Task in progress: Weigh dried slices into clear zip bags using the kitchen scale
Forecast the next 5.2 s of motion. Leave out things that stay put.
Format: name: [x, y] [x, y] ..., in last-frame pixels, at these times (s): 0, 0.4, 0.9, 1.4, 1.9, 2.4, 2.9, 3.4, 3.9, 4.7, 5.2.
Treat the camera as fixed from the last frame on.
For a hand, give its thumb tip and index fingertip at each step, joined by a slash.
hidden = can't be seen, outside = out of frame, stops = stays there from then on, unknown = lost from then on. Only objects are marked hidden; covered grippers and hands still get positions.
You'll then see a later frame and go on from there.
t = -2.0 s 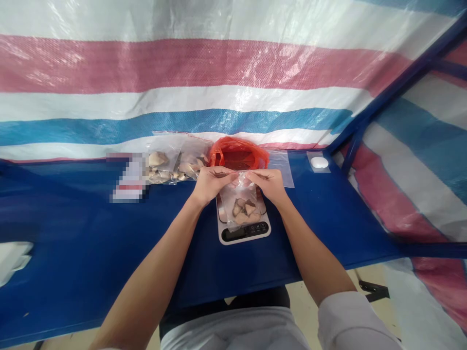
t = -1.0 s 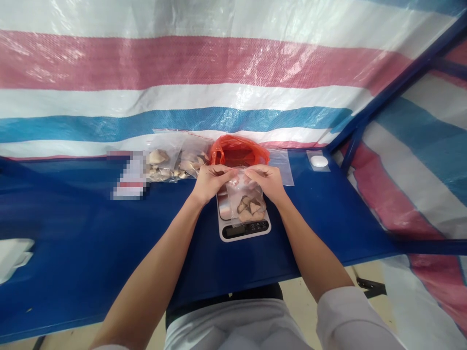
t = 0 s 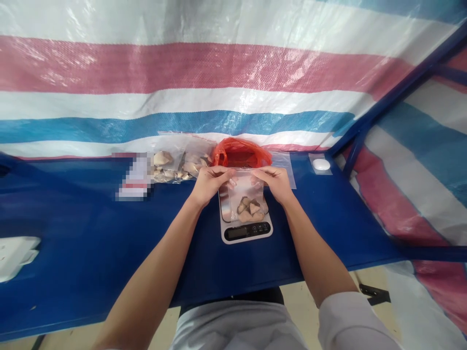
clear zip bag for dried slices: [247, 197] [243, 198] [240, 199] [242, 199] [242, 200] [238, 190] [203, 161] [192, 151] [191, 155] [189, 157] [195, 157]
left hand: [239, 172]/[236, 177] [241, 173]/[239, 174] [242, 175]/[239, 175] [242, 176]/[240, 178] [240, 175]/[238, 178] [226, 161]/[229, 167] [169, 137]/[178, 147] [171, 164]/[178, 157] [171, 164]/[177, 158] [175, 161]/[180, 153] [207, 193]/[210, 183]
right hand: [252, 172]/[250, 174] [249, 173]/[248, 177] [248, 173]/[249, 177] [248, 174]/[247, 176] [250, 173]/[248, 176] [245, 178]/[242, 176] [216, 158]/[213, 160] [197, 145]/[196, 146] [192, 155]/[190, 144] [197, 164]/[193, 157] [270, 182]/[264, 175]

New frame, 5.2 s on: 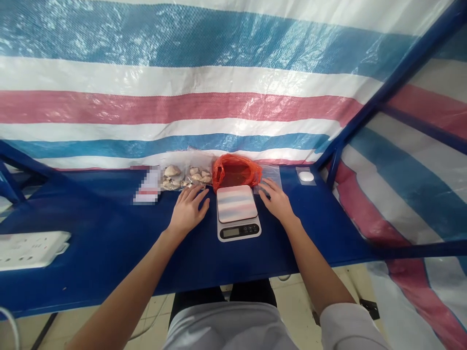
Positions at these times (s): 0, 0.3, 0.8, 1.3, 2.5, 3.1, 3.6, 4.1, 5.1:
clear zip bag for dried slices: [198, 169] [198, 169] [198, 169] [198, 169] [198, 169] [200, 171] [201, 173] [197, 175] [218, 192]
left hand: [208, 199]/[211, 191] [208, 206]/[208, 194] [209, 206]/[208, 193] [209, 206]/[208, 193] [205, 199]/[208, 192] [206, 184]/[212, 172] [205, 175]/[209, 172] [203, 170]/[203, 164] [208, 190]/[206, 182]
right hand: [261, 191]/[256, 185] [259, 200]/[257, 191] [259, 201]/[257, 190] [259, 201]/[257, 191] [262, 197]/[257, 190] [260, 196]/[256, 189] [260, 195]/[256, 189] [260, 191]/[253, 184] [235, 184]/[234, 183]

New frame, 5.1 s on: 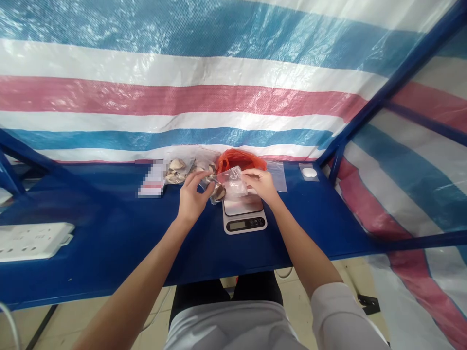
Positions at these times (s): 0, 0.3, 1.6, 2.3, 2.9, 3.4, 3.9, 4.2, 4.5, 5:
left hand: [214, 182]/[212, 174] [230, 177]/[230, 179] [235, 165]/[230, 174] [238, 169]/[234, 175] [237, 172]/[234, 179] [238, 171]/[235, 179] [238, 175]/[233, 181] [236, 176]/[230, 182] [233, 171]/[225, 177] [235, 172]/[229, 179]

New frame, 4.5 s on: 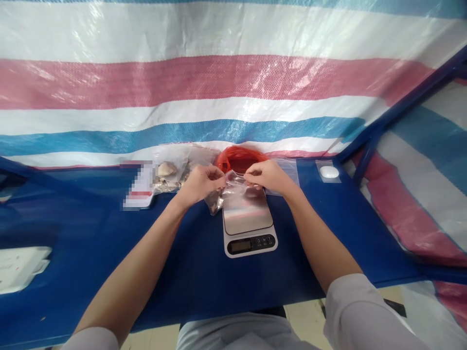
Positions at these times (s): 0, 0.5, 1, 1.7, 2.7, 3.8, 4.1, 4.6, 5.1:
clear zip bag for dried slices: [227, 192] [231, 195] [229, 191] [232, 188] [235, 154] [237, 153] [230, 154] [227, 156] [228, 158]
left hand: [234, 179]/[224, 186] [236, 179]/[230, 188] [226, 185]/[220, 186] [224, 203]/[230, 186] [219, 165]/[217, 163] [230, 146]/[232, 139] [222, 147]/[225, 141] [219, 151]/[224, 142] [221, 151]/[219, 149]
right hand: [246, 179]/[247, 185] [242, 184]/[243, 190] [249, 180]/[250, 186] [252, 174]/[249, 177] [252, 153]/[250, 157] [250, 158]/[246, 162] [241, 162]/[239, 166] [239, 155]/[237, 162] [237, 163]/[236, 165]

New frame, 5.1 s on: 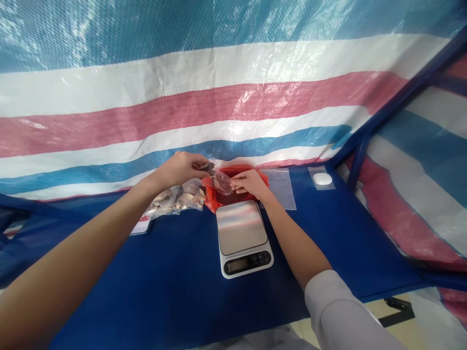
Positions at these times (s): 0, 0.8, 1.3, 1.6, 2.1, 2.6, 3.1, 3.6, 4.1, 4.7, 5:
left hand: [212, 174]/[210, 171] [211, 170]/[209, 173] [208, 170]/[205, 172] [198, 173]/[199, 174] [206, 168]/[205, 171] [215, 164]/[212, 170] [217, 163]/[214, 167] [214, 166]/[210, 171] stops
right hand: [230, 181]/[229, 183] [230, 181]/[230, 185] [228, 183]/[232, 186] [230, 181]/[231, 184] [230, 181]/[230, 185] [236, 176]/[234, 181] [239, 181]/[238, 184] [238, 179]/[238, 182] [235, 180]/[235, 181] stops

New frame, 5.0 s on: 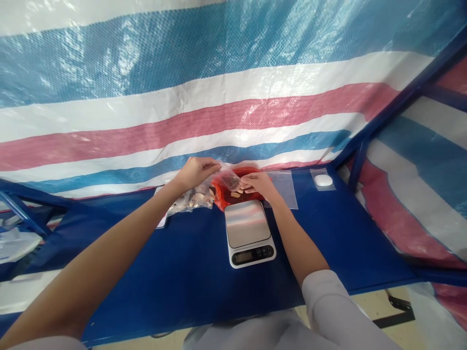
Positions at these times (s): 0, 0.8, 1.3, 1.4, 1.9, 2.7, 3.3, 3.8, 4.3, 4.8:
clear zip bag for dried slices: [228, 177] [226, 178] [227, 178] [226, 178] [230, 181] [245, 189] [281, 195] [283, 191] [283, 190] [280, 186]
left hand: [221, 168]/[218, 172] [217, 168]/[216, 173] [216, 171]/[215, 174] [216, 175]/[214, 175] [216, 169]/[213, 161] [248, 186]/[245, 187] [265, 195]/[265, 190] [289, 215]/[288, 209] [286, 215]/[286, 206] [289, 213]/[286, 205]
right hand: [239, 179]/[240, 184] [240, 180]/[241, 181] [236, 184]/[237, 185] [236, 184]/[238, 186] [241, 182]/[242, 183] [263, 186]/[262, 180] [292, 180]/[291, 180] [287, 174]/[287, 175] [287, 183]/[283, 177] [283, 189]/[276, 185]

